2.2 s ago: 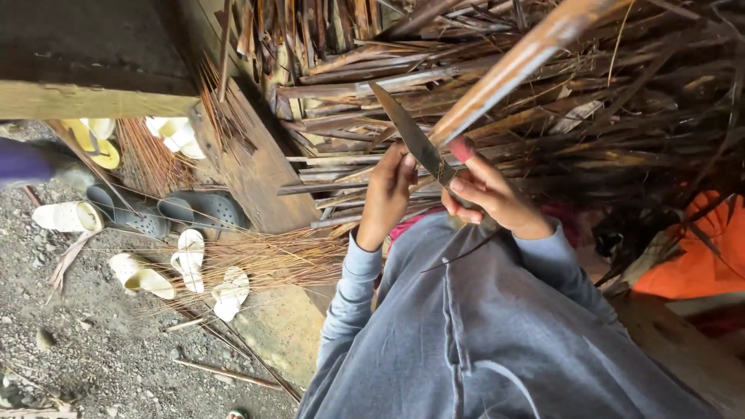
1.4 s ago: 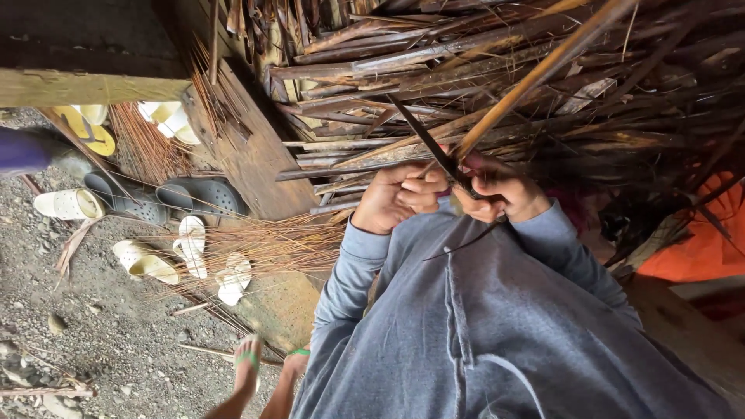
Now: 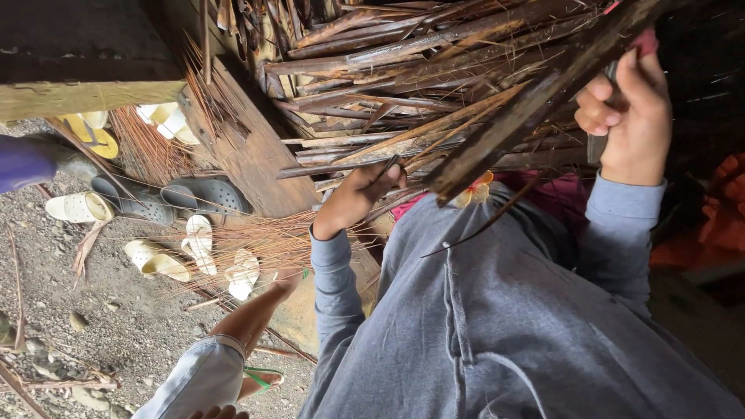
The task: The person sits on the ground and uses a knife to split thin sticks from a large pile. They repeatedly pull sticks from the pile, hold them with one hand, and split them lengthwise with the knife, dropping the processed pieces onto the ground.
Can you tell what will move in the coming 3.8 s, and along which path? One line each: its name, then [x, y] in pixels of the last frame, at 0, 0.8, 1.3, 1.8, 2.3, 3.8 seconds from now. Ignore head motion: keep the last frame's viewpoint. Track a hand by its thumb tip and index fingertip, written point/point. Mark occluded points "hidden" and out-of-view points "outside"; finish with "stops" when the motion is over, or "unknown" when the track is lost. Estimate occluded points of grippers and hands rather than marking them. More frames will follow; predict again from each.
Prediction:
knife: [608, 79] [431, 142] [585, 49] [476, 148] [432, 142] [477, 99]
dried palm leaflet with thin midrib: [541, 99] [472, 62] [505, 96] [441, 68] [457, 65] [484, 77]
left hand: [399, 170]/[406, 190] [427, 146]/[424, 178] [388, 169]/[399, 194] [400, 141]/[411, 159] [418, 155]/[410, 168] [419, 156]/[429, 178]
right hand: [620, 58]/[616, 49] [459, 164]/[438, 143] [586, 48]/[588, 15] [518, 168]/[487, 133] [463, 164]/[431, 135] [494, 117]/[476, 102]

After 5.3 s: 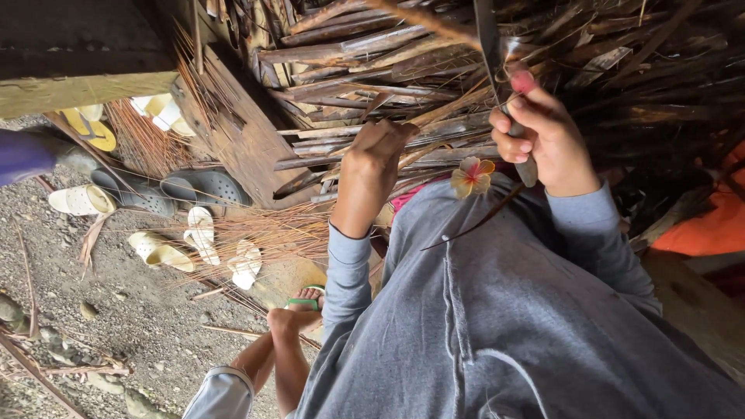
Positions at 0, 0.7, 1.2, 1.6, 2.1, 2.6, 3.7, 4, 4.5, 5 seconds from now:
knife: [498, 79] [659, 76] [422, 127] [514, 80] [532, 78] [452, 108] [434, 132] [516, 72] [473, 89] [444, 123]
dried palm leaflet with thin midrib: [477, 76] [499, 76] [473, 81] [473, 78] [480, 80] [483, 74] [473, 85] [479, 98] [478, 92] [494, 84]
left hand: [409, 140]/[419, 133] [358, 153]/[362, 141] [403, 135]/[410, 140] [387, 148]/[389, 149] [396, 146]/[406, 135] [403, 146]/[416, 144] [399, 176]/[402, 182] [388, 191]/[386, 195] [385, 167]/[388, 165] [420, 148]/[429, 151]
right hand: [511, 105]/[506, 91] [696, 27]/[672, 29] [446, 154]/[430, 116] [526, 97]/[511, 45] [537, 94]/[528, 53] [475, 133]/[454, 101] [456, 146]/[434, 131] [524, 92]/[508, 60] [485, 120]/[476, 80] [460, 149]/[443, 123]

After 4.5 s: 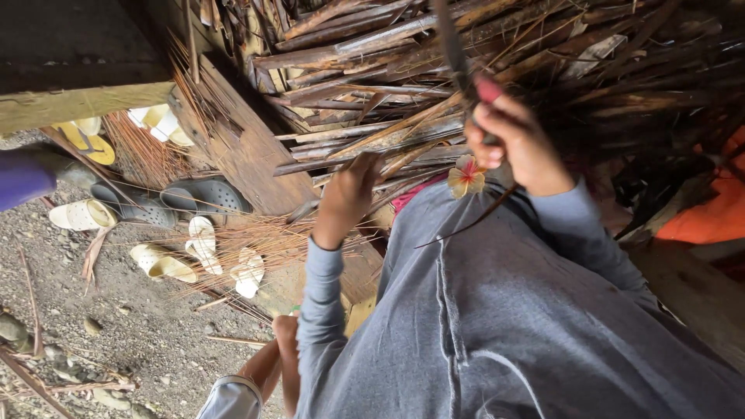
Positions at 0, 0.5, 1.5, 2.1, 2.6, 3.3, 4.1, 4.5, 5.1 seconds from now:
knife: [466, 84] [439, 119] [424, 145] [482, 88] [531, 67] [472, 89] [529, 67] [454, 101] [470, 90]
dried palm leaflet with thin midrib: [471, 87] [487, 78] [477, 93] [475, 99] [480, 80] [461, 95] [468, 85] [467, 93] [468, 94]
left hand: [382, 166]/[385, 164] [415, 145]/[424, 148] [404, 150]/[408, 149] [393, 156]/[400, 157] [386, 153]/[390, 148] [396, 149]/[400, 154] [374, 161]/[378, 169] [388, 143]/[396, 144] [375, 156]/[391, 144]
right hand: [479, 114]/[469, 76] [456, 145]/[438, 120] [450, 166]/[428, 126] [502, 114]/[482, 67] [537, 79]/[525, 43] [484, 114]/[465, 76] [535, 87]/[516, 38] [473, 129]/[454, 107] [481, 115]/[475, 109]

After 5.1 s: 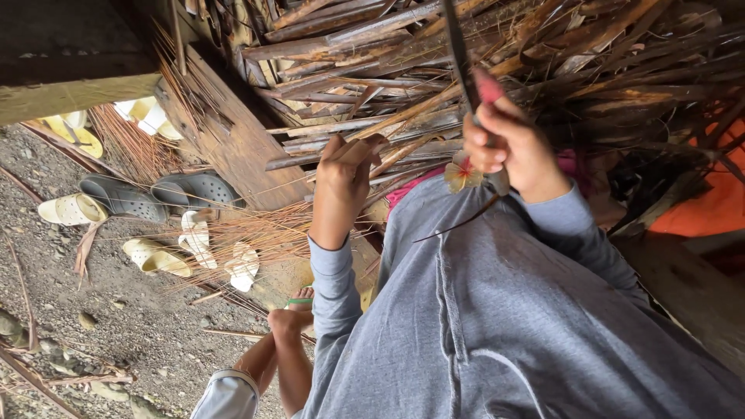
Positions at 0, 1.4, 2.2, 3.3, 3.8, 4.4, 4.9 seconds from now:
knife: [468, 84] hidden [460, 70] [447, 101] [564, 20] [494, 64] [555, 44]
dried palm leaflet with thin midrib: [466, 87] [481, 80] [491, 63] [486, 66] [535, 38] [507, 53] [525, 43]
left hand: [369, 152]/[386, 140] [195, 180]/[207, 168] [393, 100]/[407, 98] [415, 114]/[430, 107] [385, 131]/[400, 125] [380, 129]/[398, 118] [349, 135]/[376, 118]

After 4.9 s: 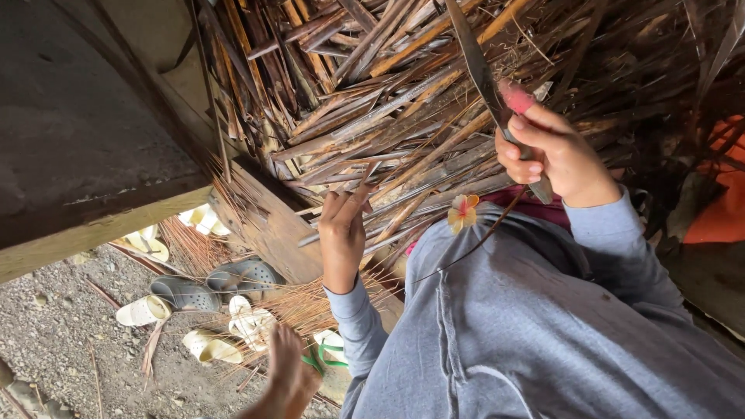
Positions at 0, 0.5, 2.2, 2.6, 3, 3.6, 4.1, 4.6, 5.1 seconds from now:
knife: [495, 102] [547, 75] hidden [725, 88] [490, 156] [440, 186] [450, 183] [480, 149] [487, 161]
dried palm leaflet with thin midrib: [471, 107] [482, 107] [504, 118] [452, 243] [332, 266] [377, 248] [382, 243] [446, 178] [475, 174]
left hand: [355, 201]/[372, 184] [328, 226]/[342, 210] [273, 204]/[281, 191] [277, 269]/[300, 259] [200, 396]/[242, 377] [247, 307]/[269, 314] [257, 288]/[269, 298] [383, 238]/[398, 235] [450, 201]/[455, 193]
right hand: [514, 126]/[499, 82] [558, 95]/[548, 50] [722, 46]/[715, 47] [702, 79]/[731, 51] [519, 192]/[507, 187] [468, 213]/[459, 230] [470, 203]/[441, 182] [493, 175]/[476, 138] [503, 180]/[477, 144]

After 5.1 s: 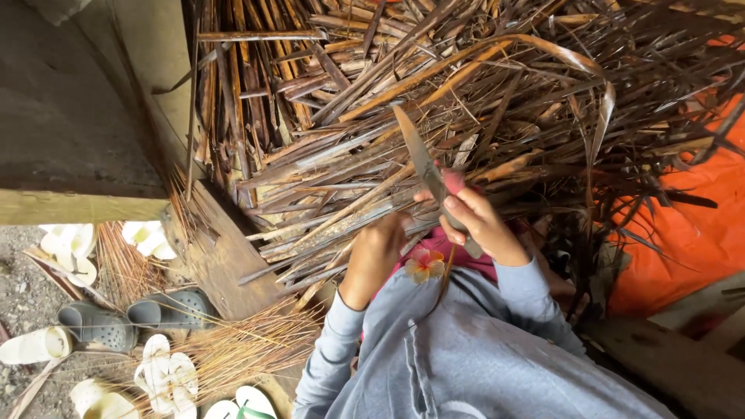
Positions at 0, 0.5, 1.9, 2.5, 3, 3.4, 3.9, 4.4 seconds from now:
knife: [434, 180] [427, 199] [463, 167] [520, 128] [419, 182] [514, 132] [507, 133] [517, 144]
dried palm leaflet with thin midrib: [425, 198] [433, 166] [439, 175] [453, 158] [421, 187] [440, 176] [280, 320] hidden
left hand: [403, 225]/[408, 220] [394, 219]/[407, 223] [377, 220]/[384, 212] [374, 225]/[384, 229] [389, 217]/[399, 223] [367, 244]/[380, 239] [246, 312]/[238, 308] [299, 126]/[271, 118]
right hand: [446, 196]/[428, 168] [447, 214]/[432, 174] [472, 183]/[469, 153] [519, 133]/[513, 112] [438, 196]/[423, 176] [519, 135]/[521, 116] [511, 142]/[508, 116] [511, 169]/[521, 123]

